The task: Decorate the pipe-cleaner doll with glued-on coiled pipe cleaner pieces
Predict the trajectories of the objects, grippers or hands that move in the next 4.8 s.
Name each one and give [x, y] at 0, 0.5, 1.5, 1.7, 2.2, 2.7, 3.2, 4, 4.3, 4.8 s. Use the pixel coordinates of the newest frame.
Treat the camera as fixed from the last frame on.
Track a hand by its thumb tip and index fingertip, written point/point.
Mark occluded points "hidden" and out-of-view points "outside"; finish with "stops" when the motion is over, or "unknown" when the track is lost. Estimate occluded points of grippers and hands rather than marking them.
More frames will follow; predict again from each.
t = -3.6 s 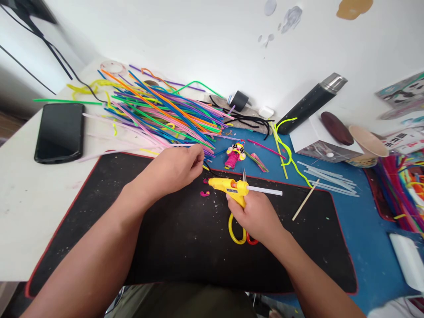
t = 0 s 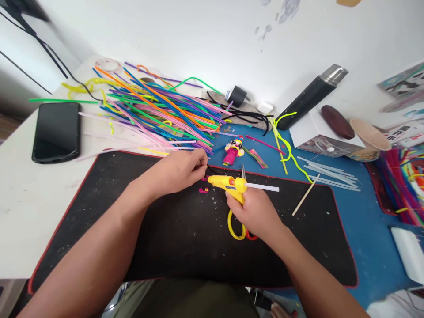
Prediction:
yellow hot glue gun: [232, 185] [231, 185] [232, 186] [233, 186] [233, 188] [230, 190] [238, 190] [278, 180] [272, 181] [268, 183]
left hand: [203, 169]/[201, 169] [203, 169]/[201, 170] [204, 170]/[201, 172] [204, 171]/[201, 172] [210, 160]/[207, 161] [211, 166]/[209, 167] [208, 168]/[206, 169] [223, 163]/[214, 165] [226, 161]/[214, 164] [230, 176]/[220, 176]
right hand: [229, 194]/[239, 206] [229, 194]/[237, 207] [229, 195]/[240, 207] [230, 194]/[243, 208] [229, 197]/[243, 212] [228, 198]/[233, 207] [232, 198]/[240, 211] [277, 178]/[272, 195] [278, 188]/[276, 206] [233, 182]/[231, 184]

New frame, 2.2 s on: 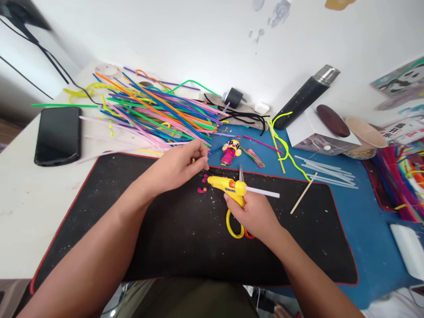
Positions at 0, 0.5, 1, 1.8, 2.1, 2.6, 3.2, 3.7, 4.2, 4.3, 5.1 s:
yellow hot glue gun: [231, 187] [228, 189] [236, 189] [275, 178] [270, 180] [265, 182] stops
tiny yellow pipe cleaner coil: hidden hidden hidden hidden hidden hidden hidden [191, 212] [191, 212] [191, 211] [198, 204]
left hand: [207, 159]/[204, 161] [208, 166]/[207, 167] [206, 168]/[204, 169] [219, 162]/[211, 165] [222, 160]/[211, 163] [226, 175]/[217, 175] [224, 173]/[217, 174] [211, 163]/[206, 168] [209, 164]/[207, 167] [208, 163]/[207, 167] [205, 165]/[206, 168]
right hand: [227, 196]/[241, 210] [226, 197]/[232, 206] [230, 197]/[238, 209] [274, 177]/[269, 194] [275, 187]/[274, 204] [230, 181]/[229, 183] [219, 173]/[219, 178] [214, 186]/[212, 188] [198, 210]/[196, 212] [196, 210]/[194, 212] [199, 214]/[197, 215]

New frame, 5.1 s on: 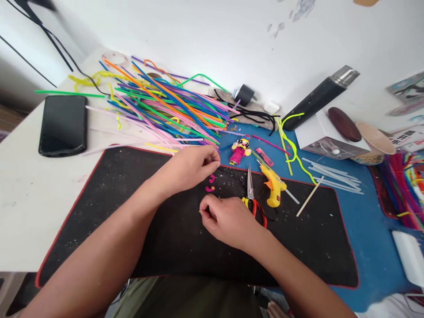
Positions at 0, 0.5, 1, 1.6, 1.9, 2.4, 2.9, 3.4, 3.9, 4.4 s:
magenta pipe cleaner coil: [212, 179] [212, 179] [212, 179] [212, 175] [212, 176] [211, 172] [215, 167] [228, 171] [230, 176] [236, 174]
tiny yellow pipe cleaner coil: [207, 203] [212, 199] [214, 197] [217, 191] [217, 191] [218, 188] [223, 181] [237, 168] [239, 166] [239, 163]
left hand: [215, 164]/[216, 166] [209, 171]/[214, 175] [209, 172]/[209, 178] [210, 168]/[211, 171] [209, 170]/[210, 174] [208, 167]/[208, 172] [214, 164]/[217, 165] [226, 169]/[229, 165] [230, 174]/[233, 166] [235, 170]/[233, 165]
right hand: [206, 213]/[204, 213] [217, 200]/[216, 201] [218, 200]/[217, 200] [219, 194]/[220, 194] [220, 194]/[220, 194] [220, 190]/[221, 191] [223, 182]/[225, 185] [235, 166]/[237, 171] [239, 164]/[239, 168] [238, 162]/[239, 167]

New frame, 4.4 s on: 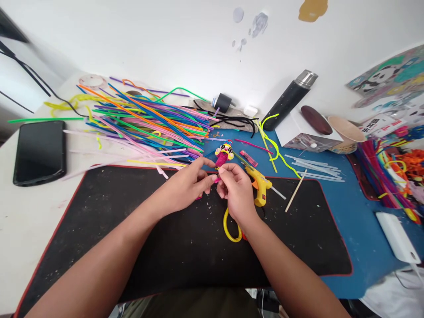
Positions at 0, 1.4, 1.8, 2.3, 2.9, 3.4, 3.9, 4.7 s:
magenta pipe cleaner coil: [217, 179] [215, 182] [214, 184] [216, 183] [213, 171] [215, 172] stops
left hand: [216, 176]/[216, 170] [216, 179]/[215, 184] [216, 181]/[213, 191] [221, 180]/[218, 193] [215, 168]/[207, 180] [209, 173]/[208, 176] [211, 175]/[210, 178] [215, 175]/[212, 182]
right hand: [219, 168]/[221, 172] [219, 168]/[220, 173] [219, 169]/[220, 173] [225, 169]/[226, 173] [227, 172]/[228, 177] [220, 172]/[222, 179] stops

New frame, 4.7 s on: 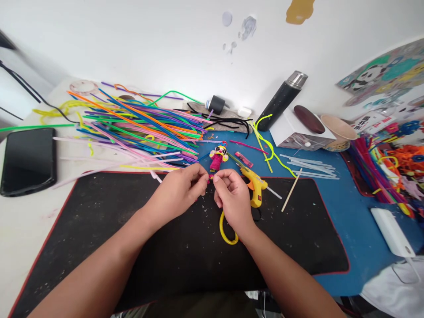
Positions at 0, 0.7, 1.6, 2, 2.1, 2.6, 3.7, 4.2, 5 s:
left hand: [209, 178]/[206, 185] [208, 179]/[205, 187] [128, 125]/[128, 132] [209, 166]/[201, 174] [213, 173]/[206, 180] [214, 181]/[206, 190] [210, 183]/[204, 190] [211, 181]/[203, 188] [212, 185]/[204, 192]
right hand: [213, 174]/[216, 180] [211, 176]/[212, 182] [216, 176]/[217, 183] [218, 176]/[218, 183] [218, 177]/[218, 183] [214, 177]/[212, 184] [212, 178]/[210, 186] [217, 177]/[212, 185] [212, 178]/[214, 191]

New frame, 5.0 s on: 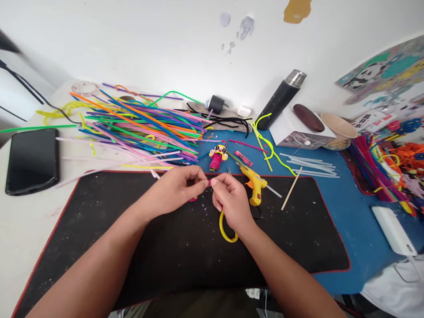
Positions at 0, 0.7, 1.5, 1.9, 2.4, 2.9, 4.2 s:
left hand: [211, 183]/[203, 191] [211, 180]/[202, 187] [214, 185]/[207, 189] [214, 178]/[206, 181] [214, 176]/[208, 179] [211, 173]/[206, 179] [212, 182]/[203, 187]

